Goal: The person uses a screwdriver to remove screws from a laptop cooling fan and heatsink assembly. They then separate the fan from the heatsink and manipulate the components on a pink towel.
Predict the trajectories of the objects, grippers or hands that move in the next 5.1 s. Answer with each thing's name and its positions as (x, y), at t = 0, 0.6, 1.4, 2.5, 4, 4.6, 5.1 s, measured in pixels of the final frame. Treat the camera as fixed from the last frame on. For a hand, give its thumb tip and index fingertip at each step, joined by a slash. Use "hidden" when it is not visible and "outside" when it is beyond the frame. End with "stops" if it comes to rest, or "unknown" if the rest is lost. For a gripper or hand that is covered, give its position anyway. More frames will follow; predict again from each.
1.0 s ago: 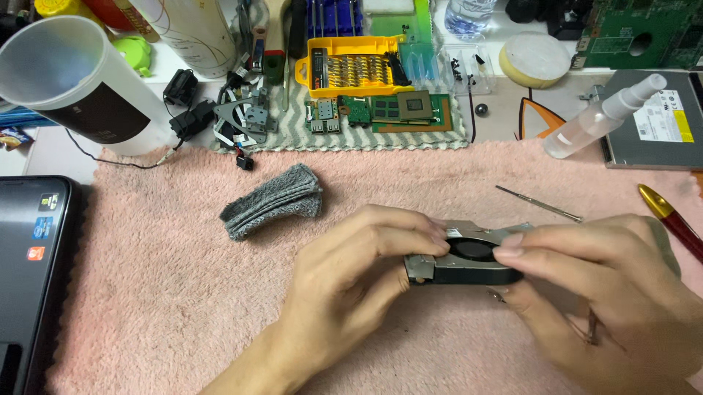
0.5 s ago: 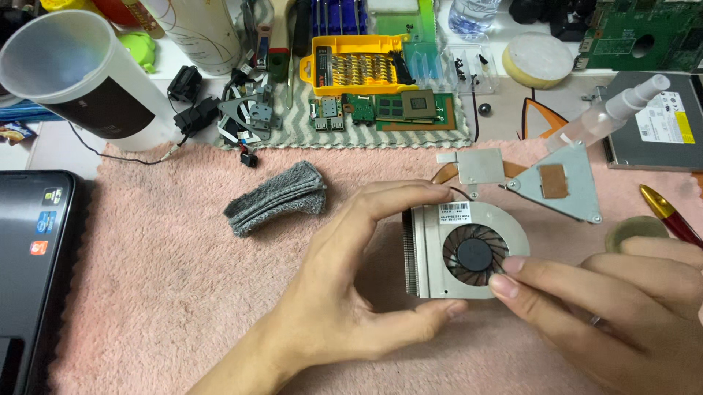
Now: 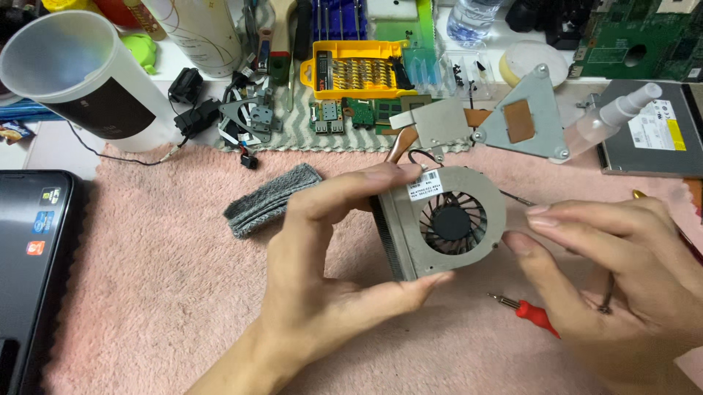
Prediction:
laptop cooling fan and heatsink assembly: (450, 202) (468, 223) (476, 221) (475, 223) (428, 228) stops
thin silver precision screwdriver: (606, 296) (580, 290) (583, 290) hidden (500, 253) (489, 255) (491, 261)
left hand: (444, 284)/(380, 179) (457, 304)/(411, 208) (448, 290)/(421, 195) (450, 288)/(421, 193) (405, 279)/(410, 205) stops
right hand: (509, 226)/(540, 219) (508, 268)/(480, 230) (517, 270)/(494, 218) (542, 260)/(496, 237) (491, 247)/(492, 246) (474, 251)/(483, 245) (469, 259)/(492, 258)

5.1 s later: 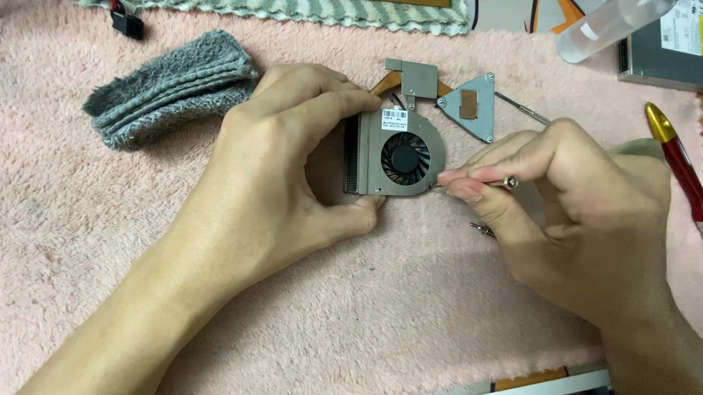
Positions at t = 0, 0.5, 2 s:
laptop cooling fan and heatsink assembly: (404, 138) (404, 135) (479, 148)
thin silver precision screwdriver: (483, 184) (486, 169) (531, 169)
left hand: (367, 203)/(381, 108) (373, 209)/(378, 103) (428, 168)/(425, 122)
right hand: (454, 183)/(486, 181) (455, 173)/(485, 174) (492, 178)/(503, 153)

